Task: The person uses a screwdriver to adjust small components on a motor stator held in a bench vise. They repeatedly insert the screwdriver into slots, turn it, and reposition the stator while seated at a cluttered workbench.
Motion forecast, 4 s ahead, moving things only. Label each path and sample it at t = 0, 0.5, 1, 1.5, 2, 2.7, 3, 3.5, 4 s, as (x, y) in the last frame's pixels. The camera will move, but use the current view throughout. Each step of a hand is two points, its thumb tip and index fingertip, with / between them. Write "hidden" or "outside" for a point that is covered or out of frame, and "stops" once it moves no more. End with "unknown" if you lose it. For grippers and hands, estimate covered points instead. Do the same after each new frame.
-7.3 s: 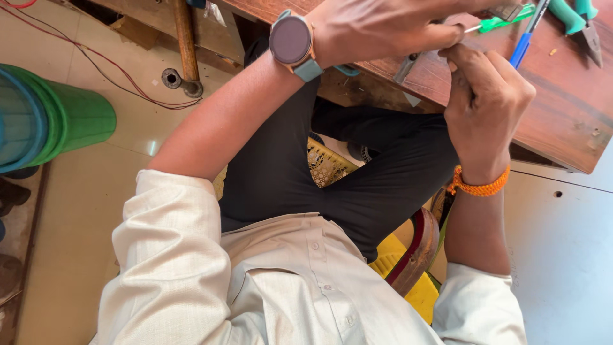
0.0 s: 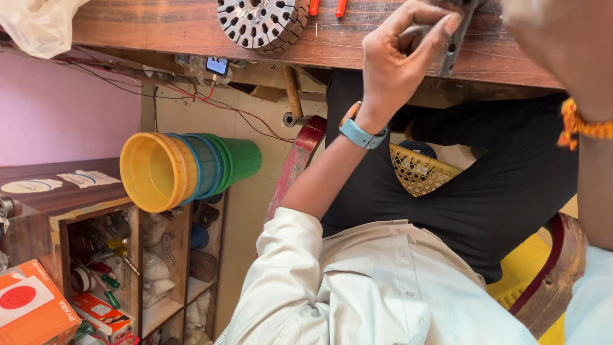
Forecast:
thin copper wire: hidden hidden hidden (499, 0) (480, 6) (472, 27) (469, 35) hidden hidden
left hand: (454, 26)/(450, 26) outside outside outside outside outside (456, 26)/(451, 12) outside outside

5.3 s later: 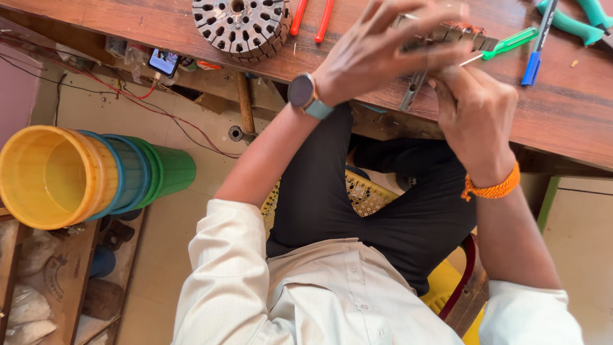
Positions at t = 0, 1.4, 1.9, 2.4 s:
thin copper wire: hidden hidden (451, 68) (433, 83)
left hand: (416, 62)/(451, 50) (431, 44)/(452, 11) (433, 46)/(436, 17) (433, 45)/(459, 18)
right hand: (438, 79)/(438, 78) (522, 20)/(527, 19) (459, 63)/(462, 56) (452, 80)/(448, 76)

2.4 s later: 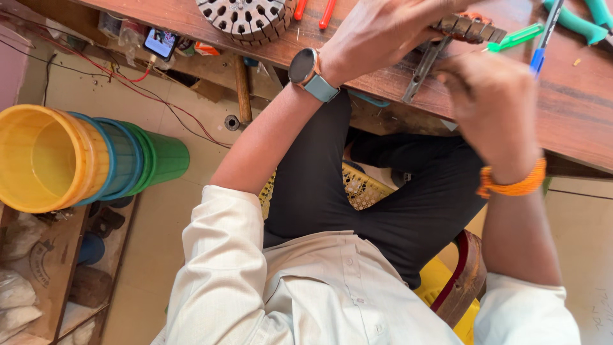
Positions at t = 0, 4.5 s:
thin copper wire: (434, 73) (439, 59)
right hand: (453, 70)/(449, 67) (461, 61)/(449, 59)

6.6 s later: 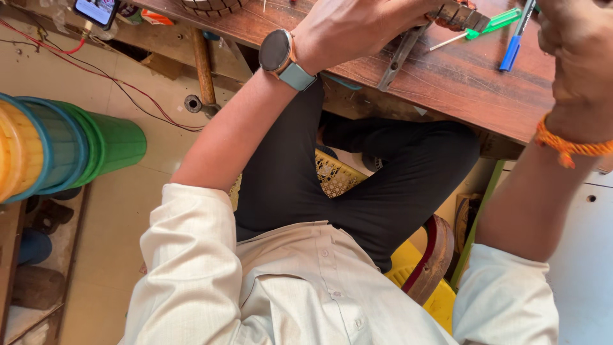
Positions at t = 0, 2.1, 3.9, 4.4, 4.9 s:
left hand: (417, 16)/outside (418, 30)/(420, 15) (424, 12)/outside (434, 8)/outside (407, 10)/outside
right hand: outside/(530, 5) (526, 20)/(521, 37) outside outside/(502, 13) (407, 56)/(415, 59)

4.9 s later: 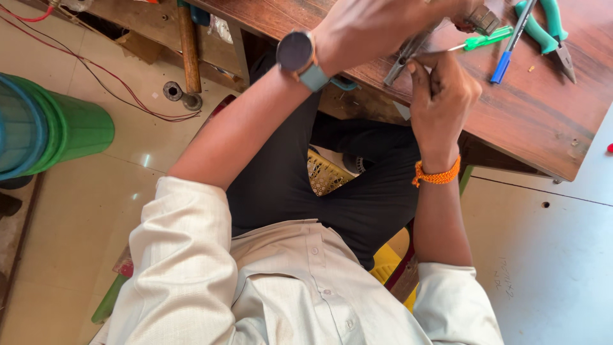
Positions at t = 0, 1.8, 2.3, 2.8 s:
right hand: (413, 60)/(421, 64) (443, 65)/(435, 61) (489, 20)/(497, 18) outside

